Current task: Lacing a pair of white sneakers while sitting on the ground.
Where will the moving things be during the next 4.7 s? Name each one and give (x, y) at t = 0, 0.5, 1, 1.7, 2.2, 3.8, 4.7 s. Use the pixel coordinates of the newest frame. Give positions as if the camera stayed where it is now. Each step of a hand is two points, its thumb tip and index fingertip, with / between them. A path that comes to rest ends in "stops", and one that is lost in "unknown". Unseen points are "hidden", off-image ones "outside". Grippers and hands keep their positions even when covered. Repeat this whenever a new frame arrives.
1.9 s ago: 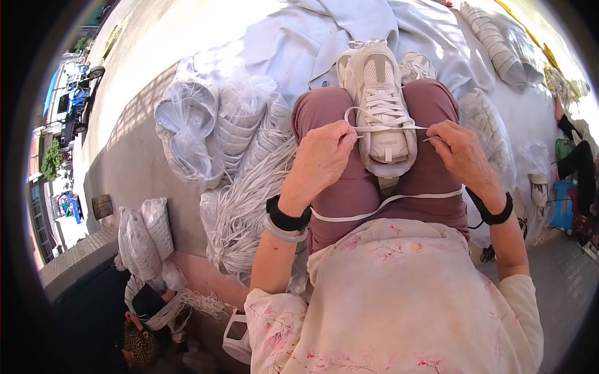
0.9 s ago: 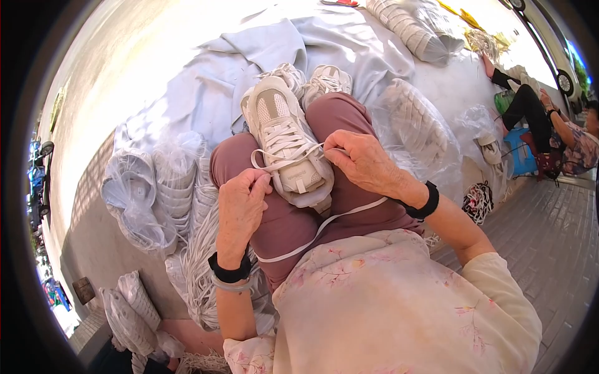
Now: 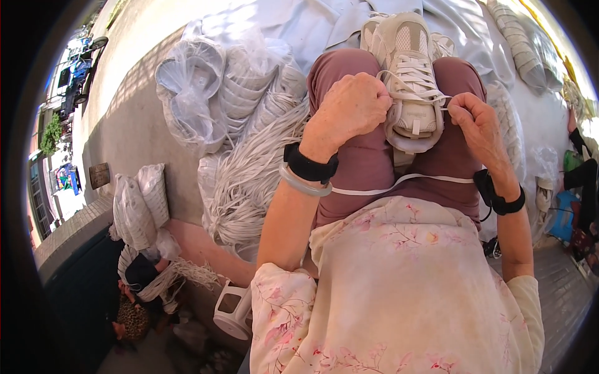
white shoelace, threaded: (414, 96) (417, 96) (421, 96) (404, 97) (403, 96) (436, 96) (421, 95)
left hand: (385, 98)/(378, 106) (388, 95)/(379, 104) (390, 104)/(382, 106) (381, 121)/(379, 100) (379, 118)/(387, 104) (418, 67)/(406, 60) (396, 67)/(391, 57)
right hand: (453, 109)/(452, 111) (452, 108)/(453, 111) (455, 112)/(455, 114) (440, 118)/(444, 115) (428, 123)/(435, 119) (483, 90)/(465, 82) (274, 275)/(287, 295)

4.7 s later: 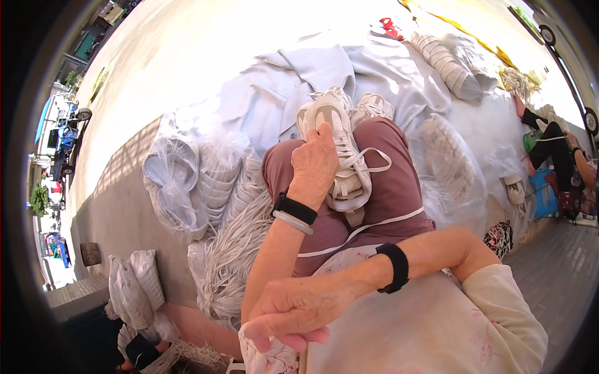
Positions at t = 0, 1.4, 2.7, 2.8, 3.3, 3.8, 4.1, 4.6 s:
white shoelace, threaded: (354, 159) (338, 166) (340, 164) (338, 163) (333, 168) (329, 168) (335, 166) (335, 164)
left hand: (329, 142)/(324, 135) (334, 192)/(326, 197) (322, 176)/(323, 184) (331, 166)/(331, 172) (328, 201)/(325, 189) (316, 183)/(311, 183) (311, 174)/(305, 176) (309, 179)/(306, 178)
right hand: (246, 298)/(262, 322) (347, 191)/(347, 181) (340, 204)/(341, 199) (334, 201)/(334, 195) (347, 186)/(352, 165) (346, 185)/(347, 178) (365, 162)/(365, 156) (355, 185)/(359, 168)

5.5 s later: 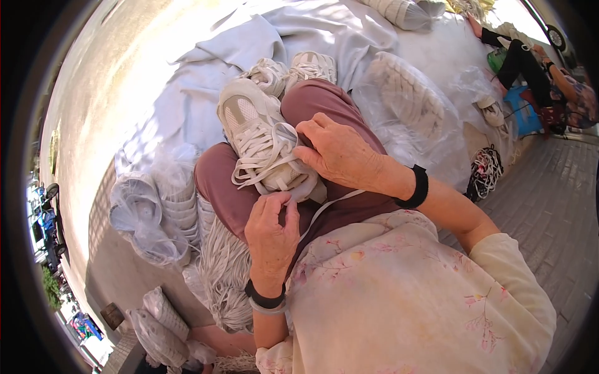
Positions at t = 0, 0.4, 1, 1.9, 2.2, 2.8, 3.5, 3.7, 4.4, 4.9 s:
white sneaker upper, laced: (262, 142) (253, 140) (256, 146) (257, 146) (258, 144) (252, 145) (225, 163) (228, 167) (203, 166) (161, 150)
white sneaker upper, unlaced: hidden hidden hidden hidden hidden hidden (268, 128) (264, 127) (305, 157) (395, 213)
white shoelace, threaded: (264, 163) (249, 164) stops
left hand: (285, 204)/(279, 192) (308, 203)/(295, 183) (296, 201)/(288, 182) (295, 204)/(284, 186) (294, 206)/(284, 185) (293, 209)/(281, 194) (246, 222)/(230, 211) (243, 227)/(227, 210) (199, 219)/(187, 203) (188, 205)/(173, 193)
right hand: (304, 148)/(304, 134) (283, 174)/(282, 152) (305, 183)/(300, 158) (297, 186)/(294, 151) (298, 187)/(295, 152) (294, 194)/(291, 152) (296, 165)/(296, 135) (292, 165)/(295, 134) (363, 147)/(338, 131) (399, 162)/(372, 155)

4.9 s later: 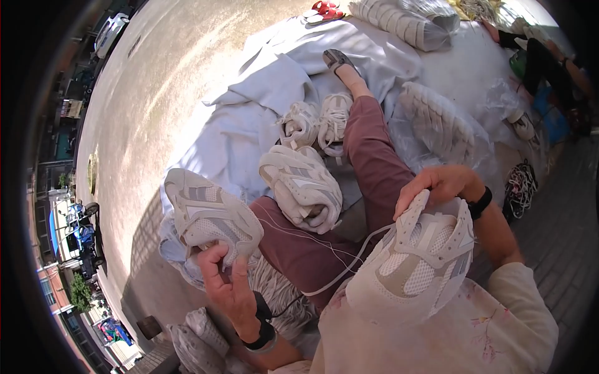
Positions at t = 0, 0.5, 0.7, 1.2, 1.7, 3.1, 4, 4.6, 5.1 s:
white sneaker upper, laced: (212, 217) (287, 197) (276, 200) hidden hidden hidden hidden hidden hidden
white sneaker upper, unlaced: (416, 262) (338, 187) (326, 202) (296, 207) (293, 204) (293, 202) (290, 206) (288, 218) (292, 220)
nested stack of white sneaker uppers: (301, 187) (301, 187) (301, 187) (308, 167) (309, 169) hidden hidden hidden hidden
left hand: (239, 261)/(226, 251) (342, 237)/(336, 228) (321, 241)/(317, 239) (285, 241)/(270, 226) (291, 231)/(269, 216) (300, 232)/(276, 210) (306, 238)/(281, 216) (313, 244)/(283, 226) (315, 274)/(314, 269)
right hand: (422, 214)/(397, 210) (379, 191)/(365, 181) (376, 200)/(362, 186) (339, 233)/(325, 201) (330, 226)/(316, 201) (336, 222)/(320, 197) (341, 228)/(324, 203) (332, 236)/(330, 216) (371, 251)/(371, 247)

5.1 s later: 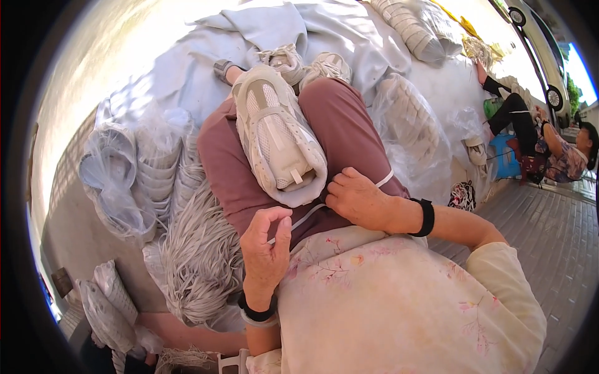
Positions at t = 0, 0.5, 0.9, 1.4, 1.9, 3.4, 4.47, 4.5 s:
loose flat white shoelace: (316, 209) (274, 171) (259, 129) (293, 210) (290, 212) (307, 214) (296, 213) (294, 214)
left hand: (283, 216)/(281, 210) (140, 276)/(159, 288) (79, 296)/(106, 308) (251, 221)/(252, 228) (245, 208)/(241, 217) (285, 190)/(270, 141) (257, 211)/(239, 186) (246, 213)/(234, 193)
right hand: (340, 207)/(340, 202) (366, 110)/(369, 106) (478, 17)/(443, 21) (358, 185)/(363, 174) (373, 137)/(374, 136) (311, 175)/(312, 143) (359, 136)/(358, 125) (352, 137)/(351, 125)

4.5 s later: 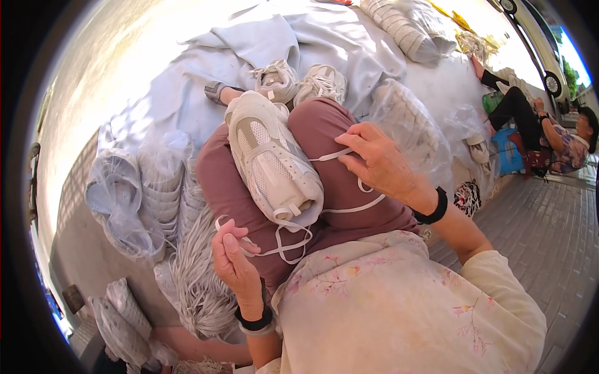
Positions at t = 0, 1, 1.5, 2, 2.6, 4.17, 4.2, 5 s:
left hand: (248, 237)/(235, 219) (221, 214)/(224, 205) (246, 159)/(247, 167) (254, 158)/(252, 172) stops
right hand: (346, 157)/(344, 145) (280, 148)/(277, 144) (275, 145)/(275, 143) (279, 146)/(281, 146) (277, 145)/(282, 147) (279, 147)/(283, 146) (278, 147)/(282, 146) (273, 150)/(276, 151)

